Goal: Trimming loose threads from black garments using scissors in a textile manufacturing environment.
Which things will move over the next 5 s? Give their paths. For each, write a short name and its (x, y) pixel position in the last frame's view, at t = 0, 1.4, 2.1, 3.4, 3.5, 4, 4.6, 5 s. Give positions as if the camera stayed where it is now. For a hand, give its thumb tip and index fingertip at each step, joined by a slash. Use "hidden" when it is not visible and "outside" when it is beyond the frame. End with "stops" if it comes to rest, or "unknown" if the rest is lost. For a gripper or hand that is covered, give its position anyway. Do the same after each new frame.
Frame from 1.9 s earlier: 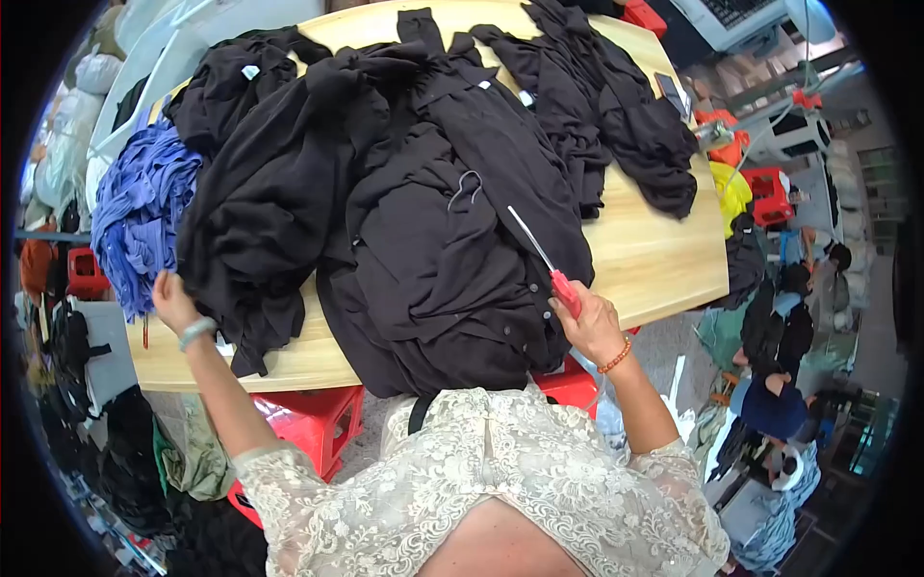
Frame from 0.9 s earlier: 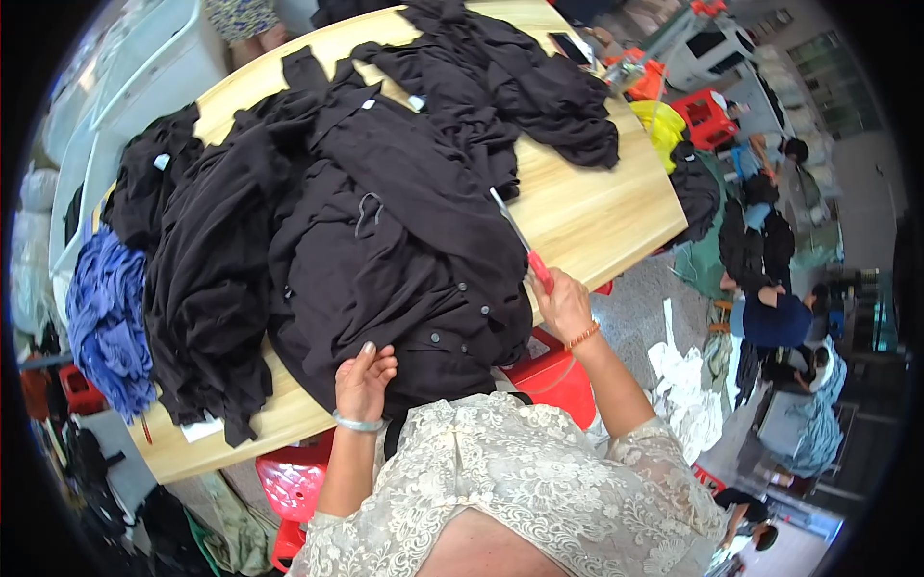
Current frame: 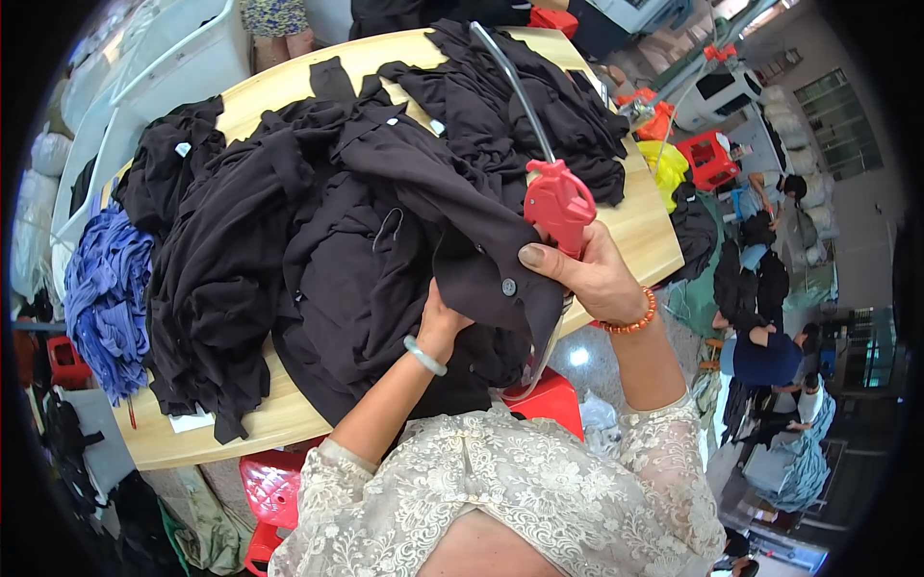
red air blow gun with metal nozzle: (556, 199) (475, 334) (469, 338) (480, 353) (488, 372) (482, 385) (504, 327) (531, 312)
black buttoned garment: (448, 216) (379, 264) (372, 265) (371, 265) (371, 267) (370, 261) (227, 202) (236, 213)
left hand: (469, 283)/(464, 266) (339, 332)/(327, 312) (325, 335)/(344, 326) (409, 358)/(411, 354) (402, 355)/(409, 353) (397, 352)/(406, 347) (79, 329)/(81, 311) (263, 310)/(216, 298)
right hand: (528, 242)/(533, 247) (485, 346)/(489, 330) (486, 342)/(472, 326) (486, 363)/(487, 345) (502, 382)/(505, 365) (491, 400)/(499, 383) (504, 343)/(507, 327) (528, 327)/(537, 316)

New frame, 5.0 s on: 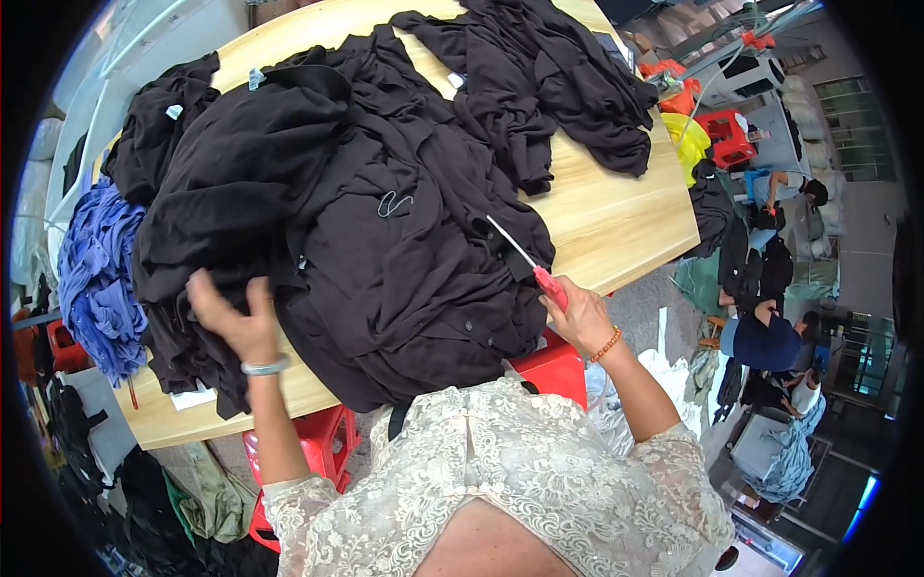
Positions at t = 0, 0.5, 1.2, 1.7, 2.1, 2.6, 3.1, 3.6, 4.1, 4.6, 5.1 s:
red air blow gun with metal nozzle: (547, 283) (520, 229) (577, 188) (524, 300) (532, 293) (485, 330) (536, 282) (542, 296) (512, 353) (497, 356) (507, 325)
black buttoned garment: (411, 245) (411, 245) (449, 202) (406, 228) (400, 227) (397, 221) (373, 224) (236, 158) stops
left hand: (260, 285)/(208, 276) (441, 324)/(433, 283) (427, 224)/(419, 213) (369, 360)/(363, 342) (353, 300)/(376, 294) (364, 299)/(369, 303) (257, 244)/(255, 242) (322, 320)/(311, 306) (404, 327)/(399, 315) (393, 316)/(390, 314) (367, 306)/(361, 292)
right hand: (544, 300)/(553, 288) (507, 263)/(530, 244) (552, 237)/(547, 248) (534, 325)/(542, 314) (535, 313)/(548, 294) (495, 346)/(508, 332) (523, 299)/(530, 281) (541, 309)/(547, 298) (530, 361)/(530, 348) (509, 372)/(521, 361) (513, 337)/(512, 322)

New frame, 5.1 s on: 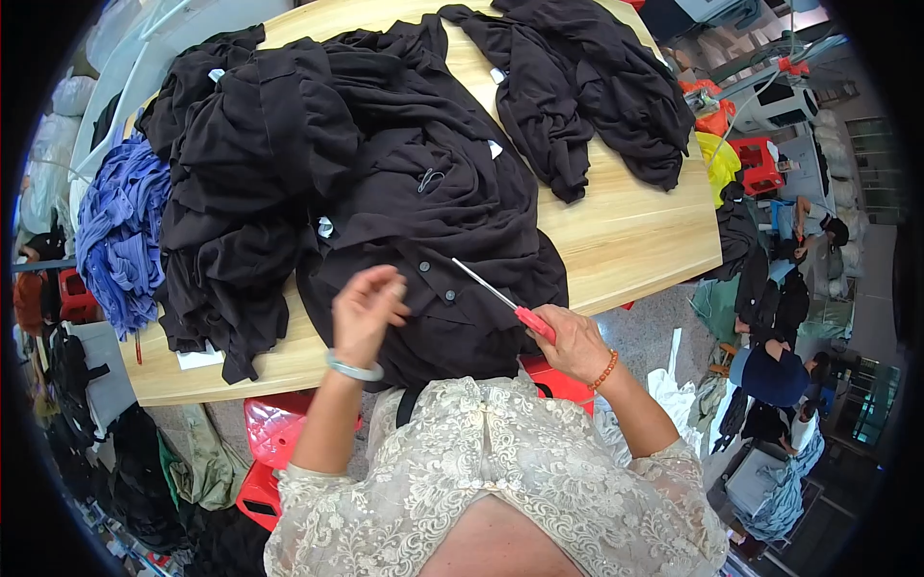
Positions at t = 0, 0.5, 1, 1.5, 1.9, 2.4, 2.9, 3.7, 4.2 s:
red air blow gun with metal nozzle: (530, 319) (527, 333) (542, 321) (588, 289) (556, 300) (513, 320) (499, 258) (591, 216) (616, 278)
black buttoned garment: (433, 242) (433, 239) (427, 237) (257, 76) (279, 126) stops
black buttoned garment: hidden hidden hidden (430, 270) (430, 270) (430, 270) (414, 289) (464, 257) (459, 269)
left hand: (394, 281)/(389, 268) (439, 274)/(436, 275) (458, 284)/(456, 286) (72, 156)/(82, 137) (213, 282)/(220, 276) (438, 356)/(423, 327) (309, 299)/(310, 277) (412, 293)/(405, 245) (355, 308)/(362, 296)
right hand: (534, 332)/(535, 316) (532, 348)/(543, 337) (540, 335)/(546, 322) (579, 303)/(585, 292) (549, 313)/(566, 314) (500, 343)/(513, 350) (494, 291)/(489, 283) (554, 243)/(559, 254) (582, 300)/(590, 308)

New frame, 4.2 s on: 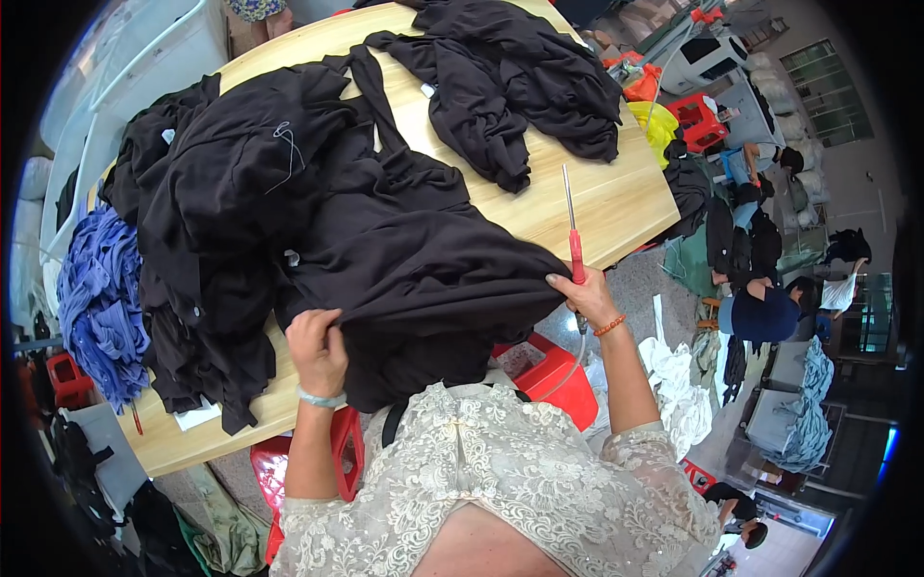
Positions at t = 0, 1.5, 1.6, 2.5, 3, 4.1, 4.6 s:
red air blow gun with metal nozzle: (576, 250) (462, 219) (466, 219) (437, 230) (452, 231) (579, 258) (549, 300)
black buttoned garment: (426, 274) (406, 252) (409, 251) (386, 250) (391, 247) (409, 236) (402, 237)
left hand: (336, 330)/(339, 316) (354, 264)/(352, 234) (358, 263)/(355, 232) (470, 303)/(463, 296) (463, 298)/(457, 292) (471, 278)/(466, 276) (457, 283)/(453, 288)
right hand: (549, 277)/(558, 284) (469, 250)/(478, 235) (473, 246)/(480, 233) (446, 265)/(454, 241) (457, 264)/(459, 252) (575, 259)/(583, 248) (564, 307)/(564, 293)

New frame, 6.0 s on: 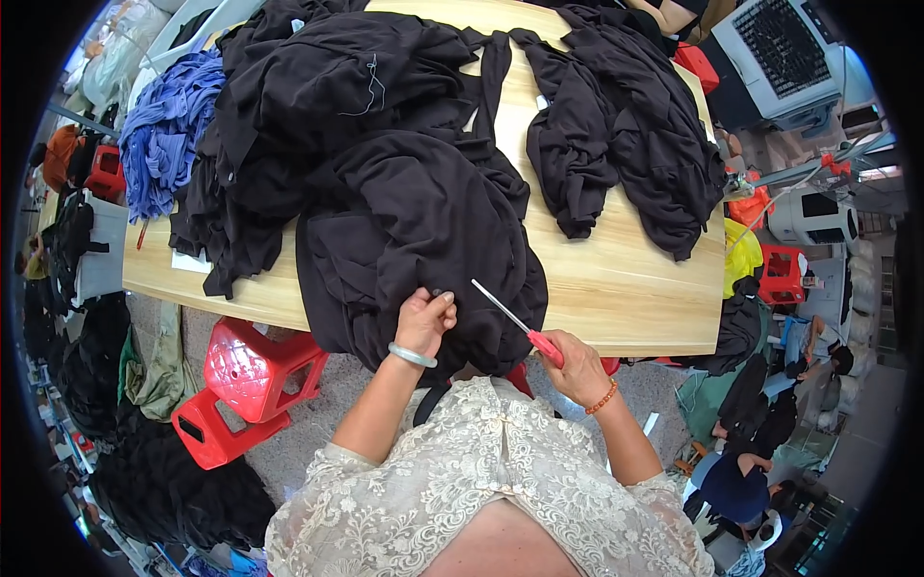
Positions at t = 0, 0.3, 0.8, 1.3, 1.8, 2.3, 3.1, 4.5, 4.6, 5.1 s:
red air blow gun with metal nozzle: (541, 343) (522, 350) (560, 306) (521, 277) (567, 256) (579, 305) (532, 295) (476, 144) (488, 125) (480, 222)
black buttoned garment: (430, 231) (414, 230) (418, 223) (409, 222) (431, 231) (304, 93) (324, 120) (317, 98) stops
black buttoned garment: hidden hidden hidden hidden hidden (416, 270) (416, 270) (385, 260) (389, 264) (399, 254)
left hand: (451, 293)/(444, 295) (443, 298)/(447, 302) (435, 295)/(437, 293) (437, 292)/(432, 289) (448, 294)/(446, 304) (175, 18)/(168, 19) (310, 108)/(311, 76) (490, 286)/(477, 262) (473, 278)/(472, 267) (346, 299)/(345, 283)
right hand: (541, 355)/(543, 337) (534, 366)/(537, 351) (560, 331)/(552, 309) (538, 302)/(535, 282) (550, 274)/(542, 258) (564, 322)/(571, 311) (512, 310)/(530, 308) (470, 191)/(468, 178) (480, 171)/(479, 159) (473, 266)/(484, 242)

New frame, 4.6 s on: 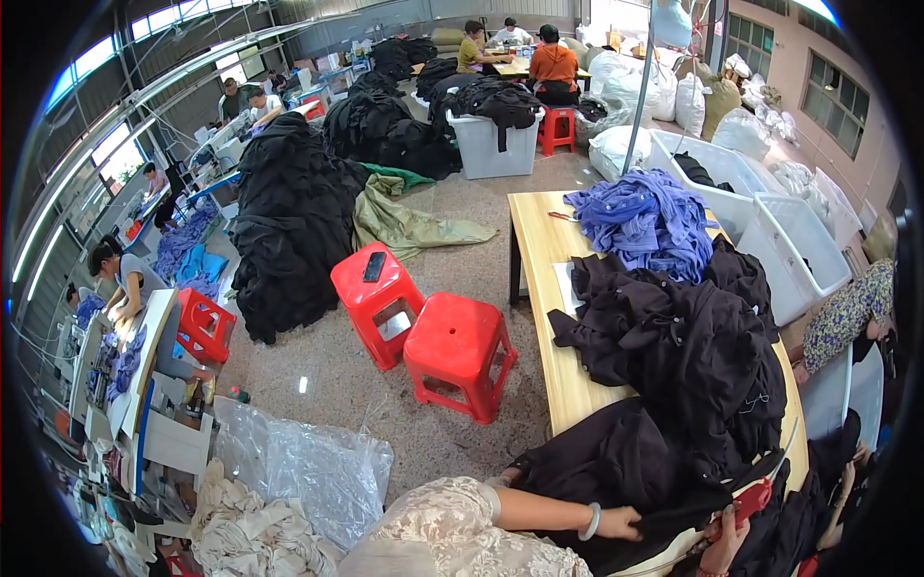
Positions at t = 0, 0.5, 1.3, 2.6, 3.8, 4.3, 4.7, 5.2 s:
red air blow gun with metal nozzle: (752, 499) (677, 524) outside outside outside (702, 575) (639, 572) (630, 576)
black buttoned garment: (642, 483) (640, 482) (669, 522) (665, 523) (687, 545) (691, 513) (666, 498) (663, 497)
left hand: (643, 539)/(641, 533) (600, 457)/(602, 448) (613, 531)/(620, 517) outside (631, 561)/(646, 550) (714, 454)/(715, 449) (642, 479)/(639, 488) (655, 473)/(651, 477)
right hand: (726, 510)/(730, 505) (650, 535)/(662, 533) outside (626, 576)/(634, 574) outside (679, 566)/(674, 575) outside outside

